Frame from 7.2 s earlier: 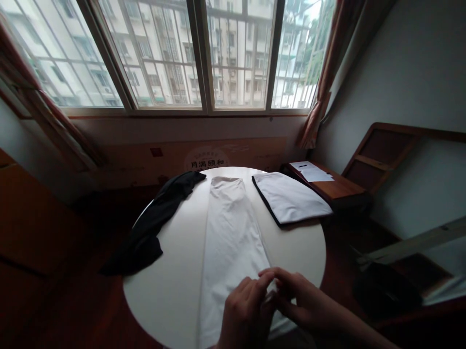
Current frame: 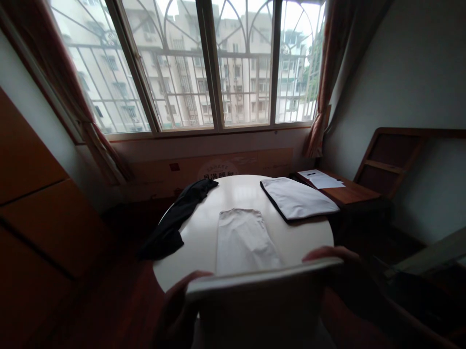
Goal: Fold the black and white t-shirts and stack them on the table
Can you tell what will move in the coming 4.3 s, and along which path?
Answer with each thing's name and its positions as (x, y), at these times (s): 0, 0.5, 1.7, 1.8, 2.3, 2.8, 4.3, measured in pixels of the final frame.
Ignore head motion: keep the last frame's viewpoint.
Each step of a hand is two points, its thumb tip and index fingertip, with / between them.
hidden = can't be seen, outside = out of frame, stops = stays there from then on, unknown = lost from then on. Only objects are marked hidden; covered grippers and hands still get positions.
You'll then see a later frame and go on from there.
white t-shirt: (251, 276) (246, 252) (248, 255) (247, 254) (247, 254) (245, 255) (246, 244)
left hand: (199, 295)/(205, 285) (222, 205)/(224, 213) (222, 214)/(224, 213) (221, 214)/(223, 214) (220, 216)/(222, 216) (221, 209)/(221, 209) (270, 283)/(285, 268)
right hand: (315, 271)/(306, 272) (252, 205)/(253, 209) (249, 219)/(249, 209) (249, 217)/(251, 208) (251, 220)/(254, 208) (251, 220)/(255, 209) (231, 222)/(224, 212)

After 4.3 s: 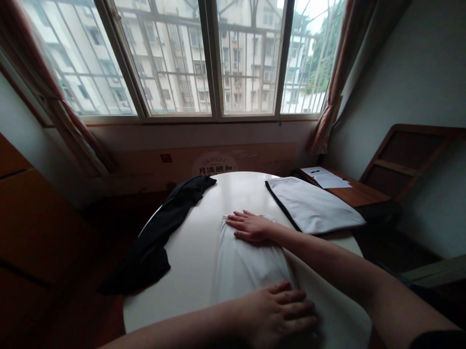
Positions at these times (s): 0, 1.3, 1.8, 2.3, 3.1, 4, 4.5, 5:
white t-shirt: (253, 267) (254, 273) (264, 320) outside (306, 141) (312, 197) (310, 203) (310, 203)
left hand: outside/(318, 321) (210, 339)/(223, 339) unknown
right hand: (234, 236)/(225, 222) (315, 331)/(299, 325) outside outside (345, 124)/(339, 118) (352, 213)/(347, 214) (293, 195)/(287, 186) (287, 184)/(287, 179)

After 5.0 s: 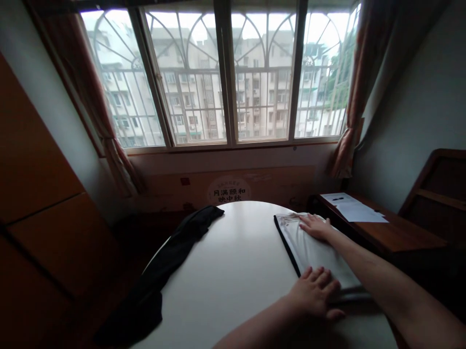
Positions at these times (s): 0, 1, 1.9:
left hand: (348, 323)/(343, 282) (219, 266)/(219, 255) (217, 255)/(214, 276)
right hand: (299, 223)/(300, 216) (240, 276)/(240, 263) (254, 267)/(243, 268)

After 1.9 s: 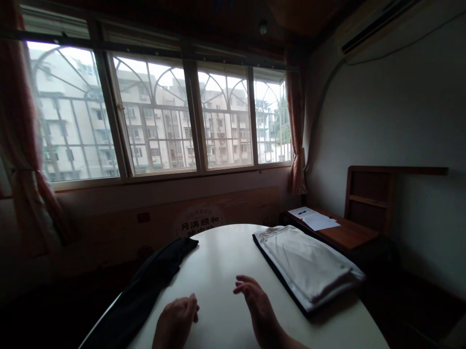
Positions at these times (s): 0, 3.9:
left hand: (199, 292)/(195, 325) (198, 316)/(197, 313)

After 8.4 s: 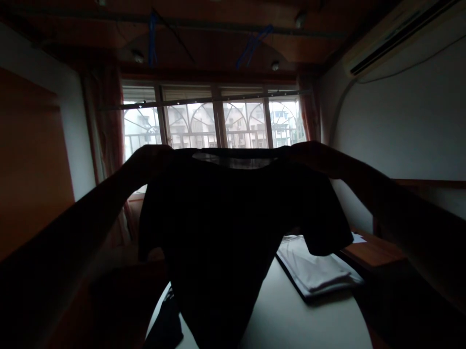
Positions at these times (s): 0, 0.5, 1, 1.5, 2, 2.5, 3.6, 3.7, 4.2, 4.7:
black Nike t-shirt: (229, 238) (241, 274) (252, 305) (255, 331) (253, 333) (257, 341) (257, 341) (257, 341) (258, 341) (250, 327)

